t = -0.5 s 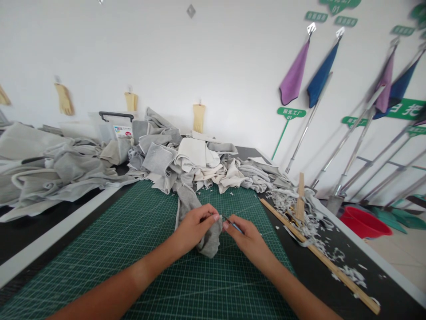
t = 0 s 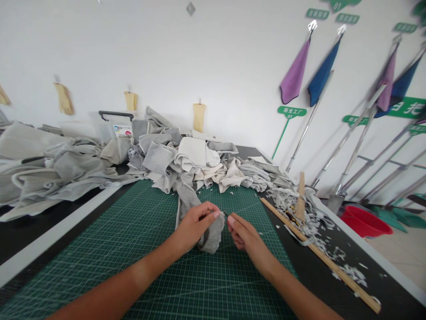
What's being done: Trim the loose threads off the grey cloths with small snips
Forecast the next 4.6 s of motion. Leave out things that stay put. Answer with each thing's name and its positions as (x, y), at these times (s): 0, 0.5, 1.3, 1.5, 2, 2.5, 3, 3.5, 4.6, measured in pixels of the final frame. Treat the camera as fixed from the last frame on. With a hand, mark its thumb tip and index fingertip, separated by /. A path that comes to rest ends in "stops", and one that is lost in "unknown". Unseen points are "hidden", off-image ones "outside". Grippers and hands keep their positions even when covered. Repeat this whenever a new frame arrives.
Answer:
small blue thread snips: (228, 216) (227, 221) hidden hidden hidden hidden (232, 228) (230, 233) (257, 186)
grey hemmed cloth: (203, 225) (203, 226) (204, 227) (204, 228) (204, 229) (204, 229) (206, 219) (191, 226) (204, 242)
left hand: (219, 212)/(220, 216) (219, 214)/(220, 218) (220, 216)/(221, 220) (221, 217)/(221, 221) (221, 218)/(222, 222) (222, 218)/(222, 222) (222, 208)/(225, 212) (196, 160)/(197, 162) (179, 170)/(181, 159)
right hand: (230, 217)/(232, 232) (229, 219)/(230, 234) (227, 223)/(232, 237) (227, 223)/(232, 238) (228, 224)/(232, 239) (229, 221)/(232, 236) (219, 227)/(222, 232) (217, 232)/(222, 240) (246, 188)/(261, 205)

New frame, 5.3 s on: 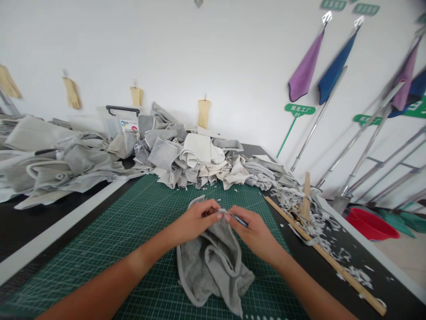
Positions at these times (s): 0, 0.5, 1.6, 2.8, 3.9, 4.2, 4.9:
small blue thread snips: (237, 218) (235, 220) (235, 219) hidden (227, 218) (230, 216) (236, 215)
grey hemmed cloth: (212, 258) (211, 259) (211, 259) (211, 260) (213, 261) (212, 261) (200, 233)
left hand: (222, 215)/(222, 217) (221, 214)/(221, 214) (221, 216)/(222, 217) (221, 211)/(221, 214) (220, 213)/(220, 216) (221, 212)/(221, 215) (187, 170)/(189, 172)
right hand: (228, 215)/(229, 225) (226, 217)/(230, 229) (226, 215)/(237, 229) (227, 216)/(231, 229) (225, 218)/(229, 230) (226, 216)/(230, 229) (231, 217)/(236, 226)

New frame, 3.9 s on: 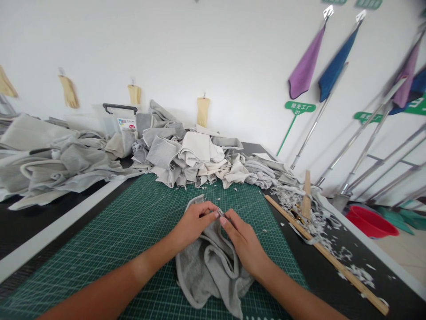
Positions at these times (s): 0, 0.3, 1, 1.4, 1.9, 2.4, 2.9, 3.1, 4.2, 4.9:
small blue thread snips: (227, 218) (229, 216) (235, 214) (252, 207) (250, 193) (253, 196) (252, 194) (252, 194) hidden hidden
grey hemmed cloth: (212, 262) (211, 262) (199, 234) (206, 211) (207, 220) (230, 232) (221, 219) (228, 219) (235, 215) (243, 216)
left hand: (220, 213)/(220, 216) (220, 211)/(220, 215) (184, 169)/(186, 170) (163, 152)/(163, 152) (183, 169)/(181, 163) (217, 211)/(218, 215) (209, 200)/(209, 202) (230, 224)/(224, 220) (214, 205)/(213, 225) (222, 218)/(223, 225)
right hand: (225, 218)/(229, 230) (225, 216)/(230, 229) (230, 217)/(236, 226) (241, 205)/(244, 211) (244, 201)/(257, 213) (245, 197)/(260, 214) (245, 198)/(261, 216) (246, 196)/(260, 215) (259, 188)/(272, 211) (267, 185)/(278, 208)

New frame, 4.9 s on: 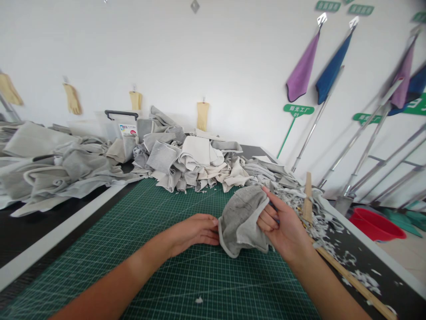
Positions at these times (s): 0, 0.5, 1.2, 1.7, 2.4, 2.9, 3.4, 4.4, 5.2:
small blue thread snips: hidden hidden (251, 207) (248, 205) (238, 213) (263, 201) (268, 199) (263, 202) (258, 207)
grey hemmed cloth: (242, 220) (233, 218) (217, 225) (217, 220) (206, 214) (227, 217) (227, 215) (215, 211) (198, 204)
left hand: (221, 222)/(223, 230) (201, 203)/(203, 200) (194, 200)/(191, 190) (217, 216)/(219, 215) (231, 229)/(232, 226) (221, 221)/(220, 223) (211, 203)/(213, 206) (173, 163)/(177, 162) (153, 154)/(155, 152)
right hand: (265, 189)/(276, 211) (264, 190)/(273, 206) (241, 208)/(257, 220) (243, 202)/(258, 220) (234, 207)/(250, 228) (252, 197)/(266, 214) (254, 195)/(266, 210) (250, 203)/(259, 213) (246, 208)/(259, 216)

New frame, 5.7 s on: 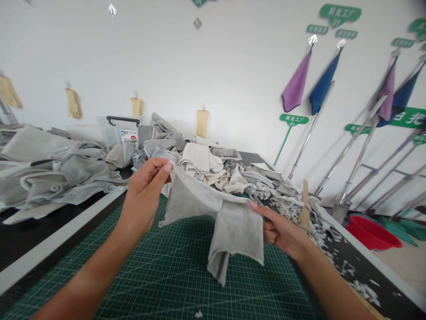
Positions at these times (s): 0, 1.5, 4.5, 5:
small blue thread snips: hidden (254, 213) (251, 182) (257, 178)
grey hemmed cloth: (216, 216) (231, 247) hidden hidden
left hand: (173, 167)/(175, 167) (241, 266)/(249, 249) (128, 182)/(124, 180) (128, 187)/(124, 189)
right hand: (254, 206)/(269, 222) (238, 216)/(245, 226) (250, 185)/(251, 179) (255, 181)/(257, 176)

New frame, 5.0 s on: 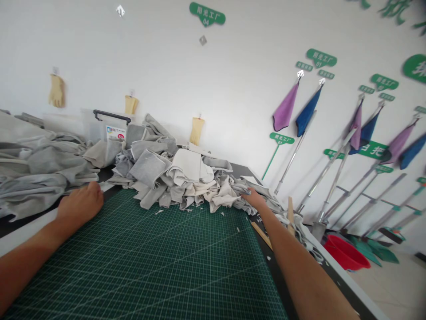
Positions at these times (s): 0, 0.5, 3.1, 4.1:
small blue thread snips: (246, 192) (255, 173) (280, 121) (267, 239)
light grey cloth: (245, 188) (245, 180) (243, 170) (208, 262)
left hand: (103, 191)/(98, 194) (104, 191)/(99, 196) (125, 191)/(123, 191) (153, 178)/(161, 181)
right hand: (244, 195)/(247, 190) (254, 174)/(256, 174) (264, 123)/(282, 137) (257, 240)/(276, 260)

